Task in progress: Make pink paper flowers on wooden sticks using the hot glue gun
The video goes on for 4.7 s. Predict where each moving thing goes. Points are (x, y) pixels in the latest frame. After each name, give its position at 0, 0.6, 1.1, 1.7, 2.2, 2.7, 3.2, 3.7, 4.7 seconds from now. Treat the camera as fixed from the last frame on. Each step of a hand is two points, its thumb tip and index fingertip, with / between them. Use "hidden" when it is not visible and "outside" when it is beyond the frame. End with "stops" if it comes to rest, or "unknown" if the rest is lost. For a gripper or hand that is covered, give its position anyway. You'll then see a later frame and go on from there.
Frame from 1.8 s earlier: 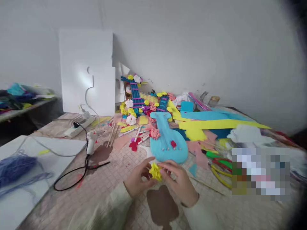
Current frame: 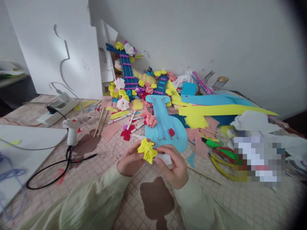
yellow paper flower: (147, 151) (155, 154) (162, 156) (149, 150) (152, 152) (154, 131) (152, 132) (152, 132) (149, 137)
left hand: (145, 154)/(149, 141) (152, 166)/(154, 144) (153, 169)/(152, 145) (144, 154)/(151, 143) (151, 158)/(152, 146) (153, 136)/(155, 129) (152, 137)/(152, 129) (151, 136)/(153, 129) (149, 142)/(151, 129)
right hand: (158, 160)/(156, 151) (158, 155)/(154, 156) (165, 150)/(157, 154) (167, 149)/(165, 153) (159, 156)/(156, 151) (176, 142)/(172, 138) (181, 141)/(176, 138) (181, 141)/(176, 139) (175, 143)/(172, 151)

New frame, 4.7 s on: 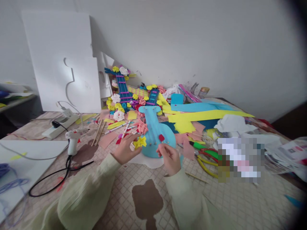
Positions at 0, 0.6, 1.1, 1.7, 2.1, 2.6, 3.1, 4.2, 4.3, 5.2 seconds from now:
yellow paper flower: (140, 142) (147, 151) (143, 147) (141, 139) (142, 139) (142, 138) (144, 137) (139, 139) (135, 138) (110, 142)
left hand: (140, 146)/(142, 135) (151, 161)/(146, 144) (148, 155)/(145, 139) (148, 144)/(141, 134) (143, 145)/(143, 133) (146, 142)/(142, 133) (141, 140)/(144, 139) (137, 142)/(138, 139) (133, 141)/(134, 137) (111, 143)/(111, 138)
right hand: (159, 145)/(158, 153) (150, 153)/(149, 153) (152, 151)/(150, 151) (156, 147)/(154, 146) (156, 146)/(154, 146) (155, 146)/(154, 147) (155, 147)/(154, 147) (153, 148)/(152, 149) (153, 149)/(154, 152) (151, 156)/(159, 165)

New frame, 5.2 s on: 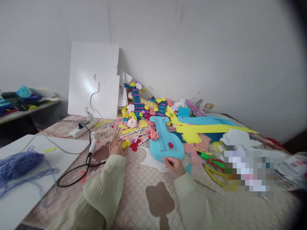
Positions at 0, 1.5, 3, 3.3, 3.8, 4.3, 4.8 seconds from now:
red paper petal: (134, 148) (132, 150) (157, 167) (157, 166) (157, 168) (157, 170) (147, 150)
small red paper piece: (171, 146) (171, 146) (171, 145) (170, 141) (142, 128) hidden hidden
left hand: (126, 146)/(126, 141) (136, 150)/(136, 147) (159, 161)/(160, 162) (157, 160)/(160, 160) (160, 171)/(165, 168) (158, 166)/(162, 163) (147, 145)/(147, 144)
right hand: (163, 159)/(170, 168) (163, 159)/(166, 169) (171, 145)/(170, 145) (170, 140)/(171, 142) (139, 131)/(140, 130) (142, 123)/(143, 124) (153, 142)/(151, 146)

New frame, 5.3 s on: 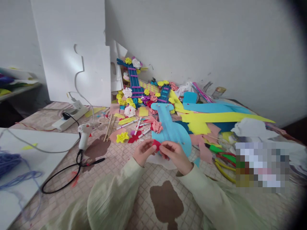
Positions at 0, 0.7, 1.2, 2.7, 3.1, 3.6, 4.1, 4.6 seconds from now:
white hot glue gun: (84, 135) (84, 135) (84, 135) (65, 130) (157, 167) (195, 144) (193, 147) (190, 160)
red paper petal: (156, 145) (157, 150) (158, 150) (84, 151) (157, 196) (151, 158) (154, 152) (152, 159)
left hand: (156, 146)/(156, 143) (159, 151)/(156, 152) (160, 149)/(158, 151) (80, 153)/(80, 150) (153, 194)/(157, 195) (152, 159)/(150, 159) (148, 156)/(153, 155) (144, 165)/(151, 163)
right hand: (160, 146)/(160, 150) (161, 148)/(160, 150) (161, 147)/(161, 150) (164, 156)/(162, 160) (154, 186)/(145, 169) (193, 150)/(183, 143) (188, 156)/(182, 161) (181, 170)/(175, 166)

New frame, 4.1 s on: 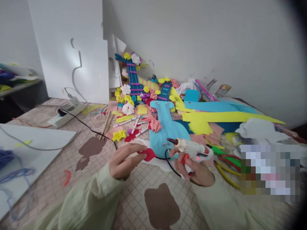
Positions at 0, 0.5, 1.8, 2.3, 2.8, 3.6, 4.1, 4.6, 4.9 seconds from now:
white hot glue gun: (192, 149) (188, 163) hidden hidden (187, 154) (223, 146) stops
red paper petal: (149, 154) (145, 161) (144, 160) (143, 159) (139, 141) (153, 135) stops
left hand: (142, 158)/(147, 157) (135, 168)/(144, 166) (137, 166)/(142, 167) (136, 164)/(142, 164) (136, 142)/(135, 139) (153, 134)/(151, 135) (151, 135)/(150, 136) (151, 134)/(149, 136) (148, 132)/(147, 131)
right hand: (186, 159)/(179, 164) (178, 174)/(172, 169) unknown

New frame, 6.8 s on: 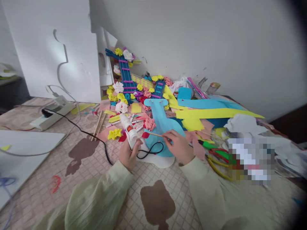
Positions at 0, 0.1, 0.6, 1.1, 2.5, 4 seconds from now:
white hot glue gun: (130, 130) (130, 130) (121, 135) (123, 137) (126, 137) (131, 142)
wooden stick: (166, 137) (165, 137) (203, 160) (204, 168) hidden hidden
wooden stick: hidden hidden hidden (211, 134) (172, 132) (172, 137)
left hand: (138, 142)/(141, 144) (139, 142)/(141, 144) (136, 149)/(138, 151) (136, 151)/(138, 151) (136, 153)/(138, 152) (138, 157)/(139, 154)
right hand: (165, 138)/(161, 137) (165, 138)/(160, 137) (206, 161)/(200, 158) (209, 132)/(211, 131) (167, 132)/(160, 128) (160, 135)/(155, 135)

